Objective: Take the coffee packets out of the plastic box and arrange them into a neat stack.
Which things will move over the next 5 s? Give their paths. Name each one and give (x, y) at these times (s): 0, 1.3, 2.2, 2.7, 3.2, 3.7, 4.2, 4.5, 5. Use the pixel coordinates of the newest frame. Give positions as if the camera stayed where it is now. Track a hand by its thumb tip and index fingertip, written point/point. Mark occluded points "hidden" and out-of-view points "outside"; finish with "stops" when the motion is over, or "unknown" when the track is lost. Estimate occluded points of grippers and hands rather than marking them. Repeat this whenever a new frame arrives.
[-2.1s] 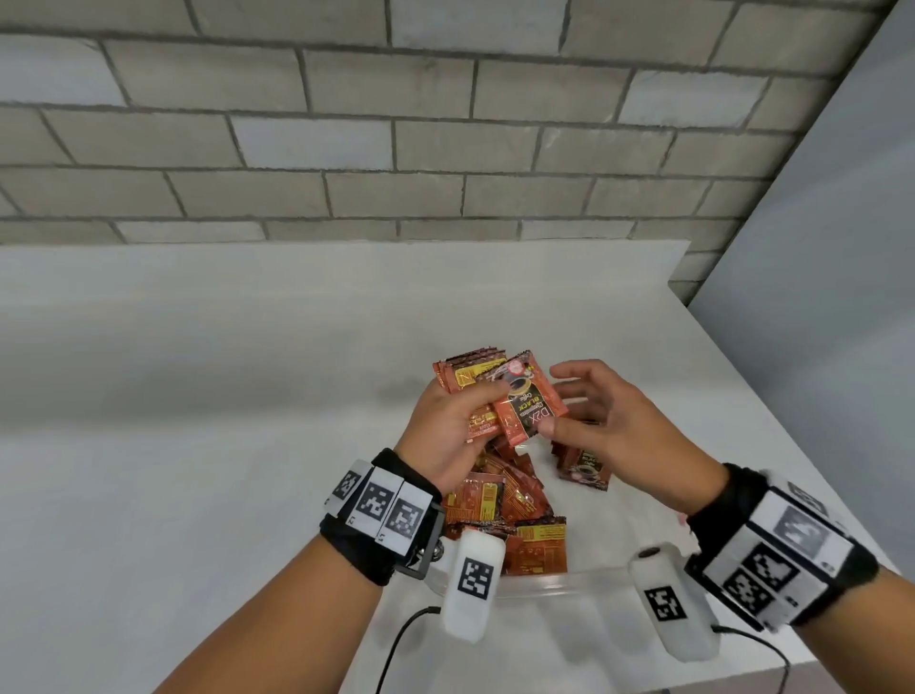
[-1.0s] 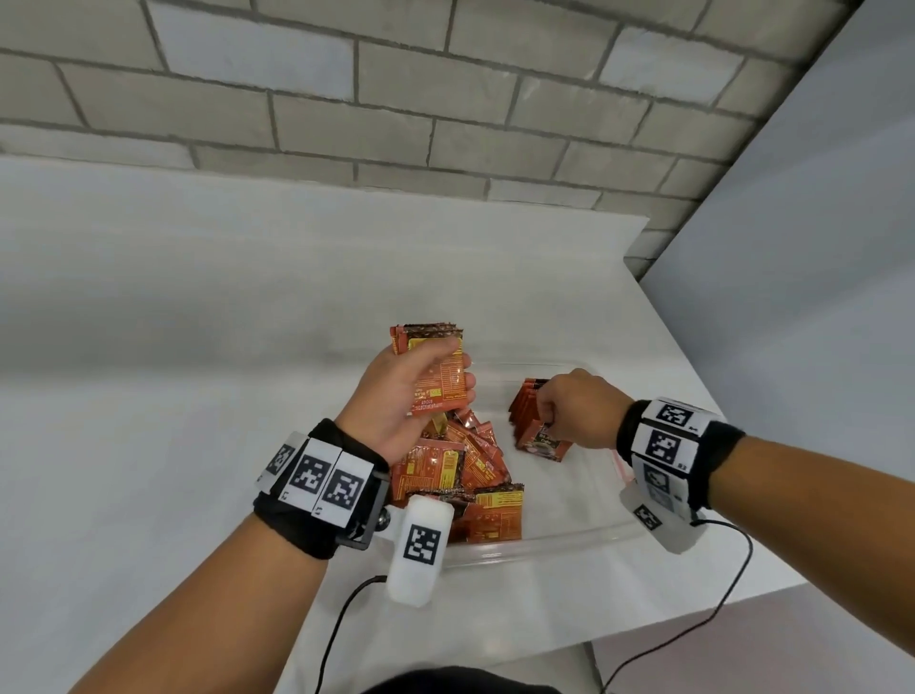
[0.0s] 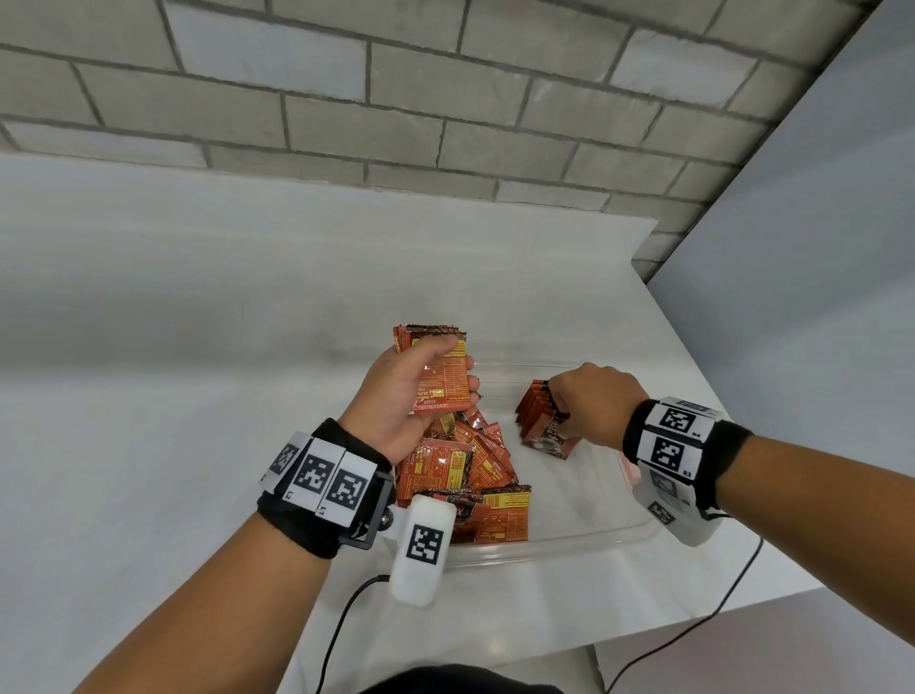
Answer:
bunch of orange coffee packets: (435, 366) (464, 356) (457, 372) (449, 373) (453, 375) (471, 387) (475, 380) (485, 373) (463, 375)
orange coffee packet: hidden (515, 363) (556, 432) (552, 432) (556, 434) (560, 435) (569, 438) (569, 438) hidden
orange coffee packet: hidden hidden hidden hidden hidden (479, 390) (515, 391) (526, 398) (564, 440)
left hand: (458, 339)/(468, 344) (505, 359)/(515, 356) (481, 349)/(487, 357) (472, 349)/(479, 358) (474, 353)/(482, 361) (489, 375)/(496, 367) (510, 352)/(519, 364) (522, 387)/(533, 370) (497, 351)/(501, 350)
right hand: (562, 420)/(567, 406) (519, 419)/(523, 398) (571, 435)/(569, 434) (570, 420)/(573, 422) (564, 427)/(575, 416) (540, 397)/(549, 386) (535, 398)/(550, 396) (543, 384)/(539, 349) (579, 444)/(579, 439)

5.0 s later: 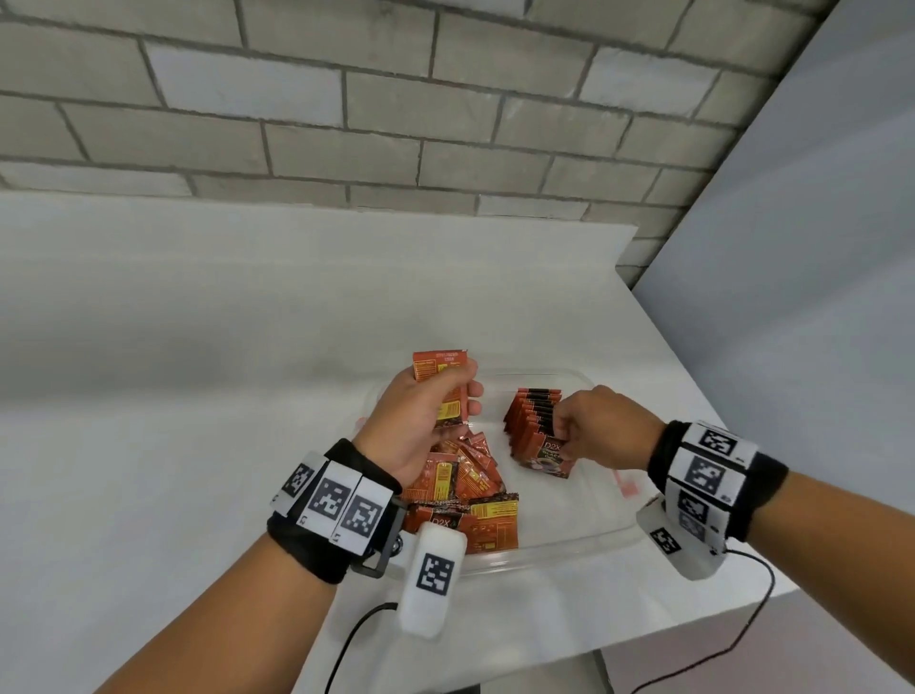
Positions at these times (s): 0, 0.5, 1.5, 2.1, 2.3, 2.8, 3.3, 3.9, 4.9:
orange coffee packet: hidden hidden (441, 393) (520, 394) (519, 387) (547, 366) (559, 442) (544, 453) (549, 458)
left hand: (475, 361)/(480, 360) (459, 360)/(464, 361) (454, 381)/(462, 369) (505, 365)/(518, 377) (514, 379)/(518, 363) (528, 361)/(523, 366) (533, 376)/(528, 397) (533, 393)/(526, 410) (542, 398)/(545, 412)
right hand: (565, 450)/(565, 445) (560, 441)/(565, 434) (547, 438)/(567, 425) (536, 405)/(541, 398) (543, 399)/(546, 374) (556, 364)/(551, 337) (574, 441)/(558, 450) (558, 443)/(557, 438) (559, 448)/(553, 420)

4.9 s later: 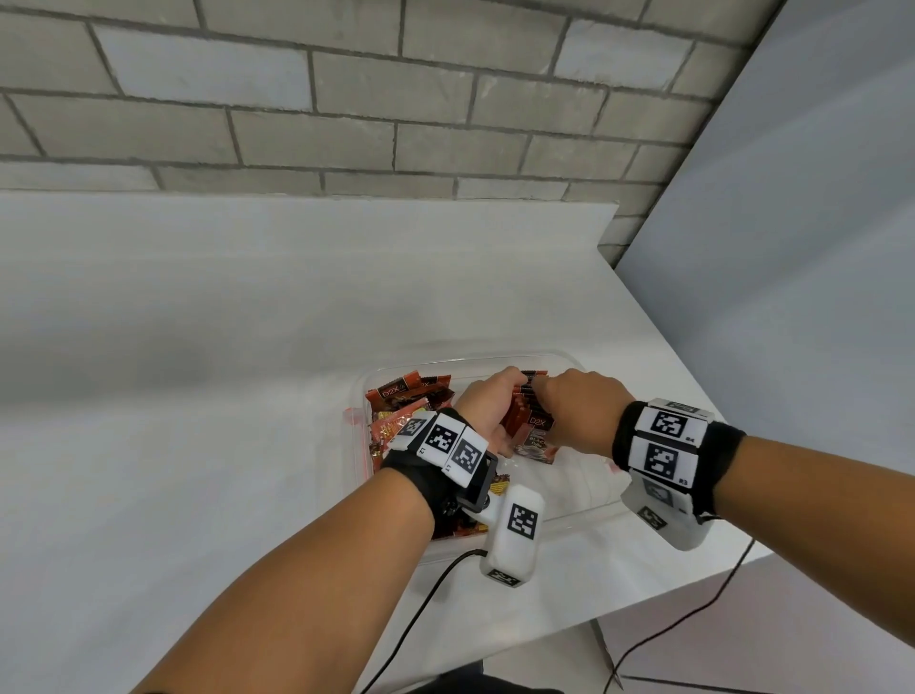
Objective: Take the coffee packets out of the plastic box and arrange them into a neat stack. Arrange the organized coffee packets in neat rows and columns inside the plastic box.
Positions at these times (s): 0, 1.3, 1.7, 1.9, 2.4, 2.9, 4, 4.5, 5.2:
large bunch of orange coffee packets: hidden hidden (429, 447) (429, 447) (429, 447) (419, 452) (444, 400) (435, 450) (432, 487)
left hand: (529, 379)/(532, 393) (528, 377)/(536, 388) (380, 312)/(399, 319) (343, 374)/(348, 367) (361, 408)/(359, 390) (360, 407)/(359, 388) (361, 407)/(361, 391) stops
right hand: (547, 428)/(540, 401) (541, 475)/(562, 476) (506, 450)/(499, 439) (470, 459)/(466, 415) (443, 435)/(427, 406) (414, 438)/(427, 422) (439, 395)/(434, 384) (428, 457)/(417, 431) (423, 512)/(412, 474)

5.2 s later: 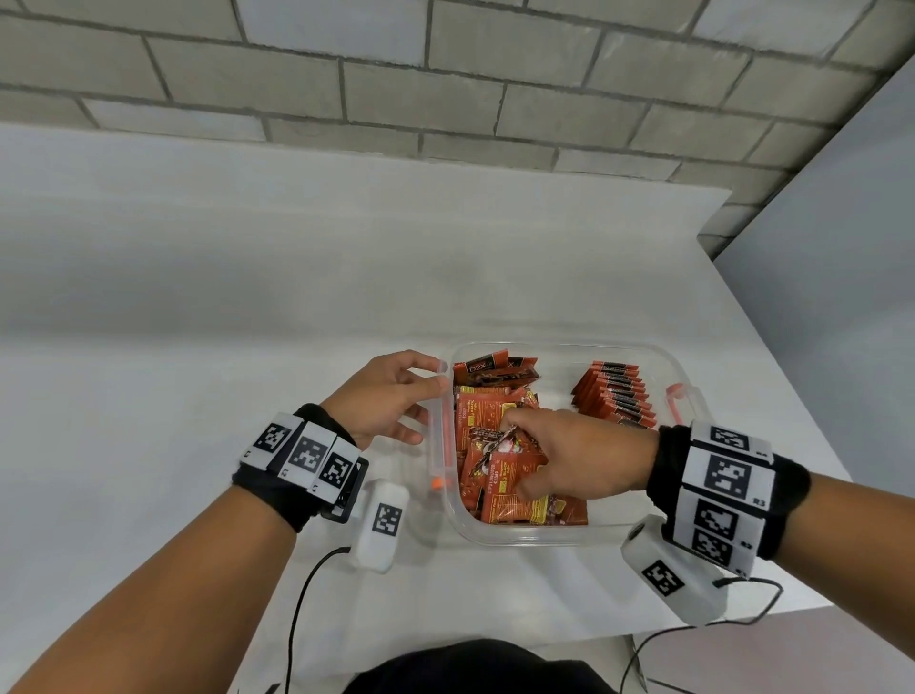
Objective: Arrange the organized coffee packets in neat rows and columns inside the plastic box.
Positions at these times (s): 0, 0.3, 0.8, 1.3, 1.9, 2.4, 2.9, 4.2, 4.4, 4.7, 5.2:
large bunch of orange coffee packets: (512, 469) (528, 440) (556, 356) (606, 351) (570, 371) (543, 381) (547, 375) (566, 347) (564, 342) (560, 344) (558, 336)
left hand: (448, 381)/(448, 369) (450, 375)/(442, 360) (582, 413)/(557, 335) (523, 449)/(529, 413) (522, 319)/(583, 355) (587, 370)/(608, 355) (549, 358)/(588, 333) (568, 333)/(588, 331) (551, 325)/(572, 326) (559, 357)/(566, 334) (545, 332)/(557, 286)
right hand: (507, 495)/(496, 454) (523, 456)/(508, 411) (565, 364)/(559, 322) (614, 353)/(611, 315) (586, 373)/(578, 329) (548, 397)/(535, 288) (593, 360)/(580, 297) (623, 335)/(610, 316) (624, 332)/(610, 310) (642, 327)/(630, 308) (634, 330)/(615, 308)

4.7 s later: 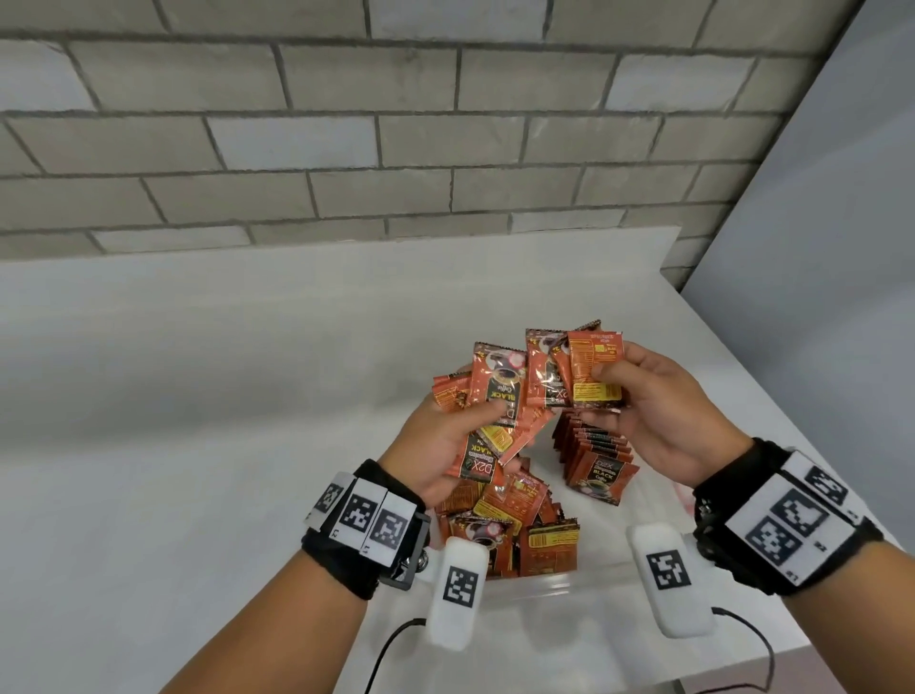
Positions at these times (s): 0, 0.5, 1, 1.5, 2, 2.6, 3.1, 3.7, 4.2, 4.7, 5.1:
large bunch of orange coffee packets: (518, 393) (515, 387) (518, 406) (513, 407) (520, 394) (527, 404) (524, 404) (525, 408) (530, 415) (525, 409) (519, 417)
left hand: (508, 408)/(518, 384) (494, 386)/(502, 342) (509, 395)/(519, 399) (500, 388)/(513, 376) (562, 393)/(566, 375) (549, 402)/(561, 399) (507, 356)/(551, 367) (534, 367)/(556, 376) (517, 371)/(549, 360) (560, 404)/(563, 383) (528, 421)/(543, 361)
right hand: (587, 369)/(573, 353) (581, 372)/(560, 355) (562, 391)/(549, 375) (567, 405)/(554, 384) (546, 392)/(532, 359) (509, 463)/(508, 341) (504, 470)/(506, 343) (498, 474)/(504, 365) (499, 480)/(501, 366) (501, 460)/(505, 355) (546, 391)/(545, 341)

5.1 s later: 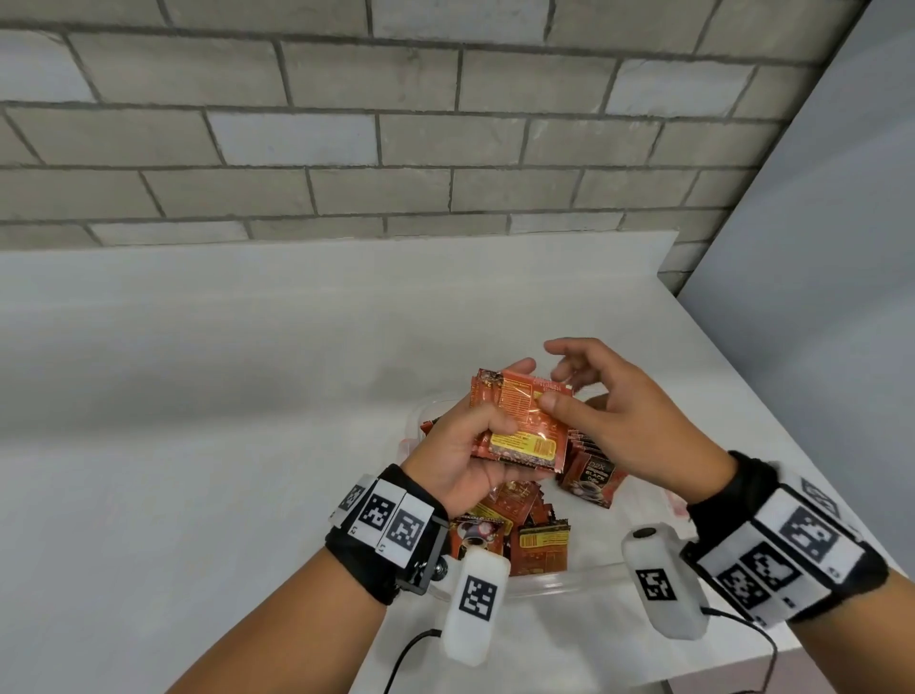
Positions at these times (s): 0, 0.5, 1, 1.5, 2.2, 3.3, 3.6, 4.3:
large bunch of orange coffee packets: (512, 418) (500, 417) (488, 404) (492, 406) (484, 404) (487, 409) (515, 416) (559, 433)
orange coffee packet: (530, 421) (540, 370) (512, 404) (557, 404) (598, 483) (592, 478) (594, 478) hidden
orange coffee packet: hidden hidden hidden hidden (488, 412) (493, 418) (522, 428) (575, 455)
left hand: (520, 422)/(537, 363) (521, 409)/(533, 386) (513, 407)/(520, 368) (527, 416)/(534, 371) (501, 379)/(514, 381) (519, 387)/(521, 388) (541, 401)/(545, 404) (603, 429)/(607, 422)
right hand: (539, 392)/(540, 343) (574, 374)/(578, 375) (536, 398)/(555, 383) (572, 383)/(558, 344) (611, 473)/(605, 474) (602, 470)/(610, 457) (598, 469)/(613, 451) (577, 462)/(601, 439)

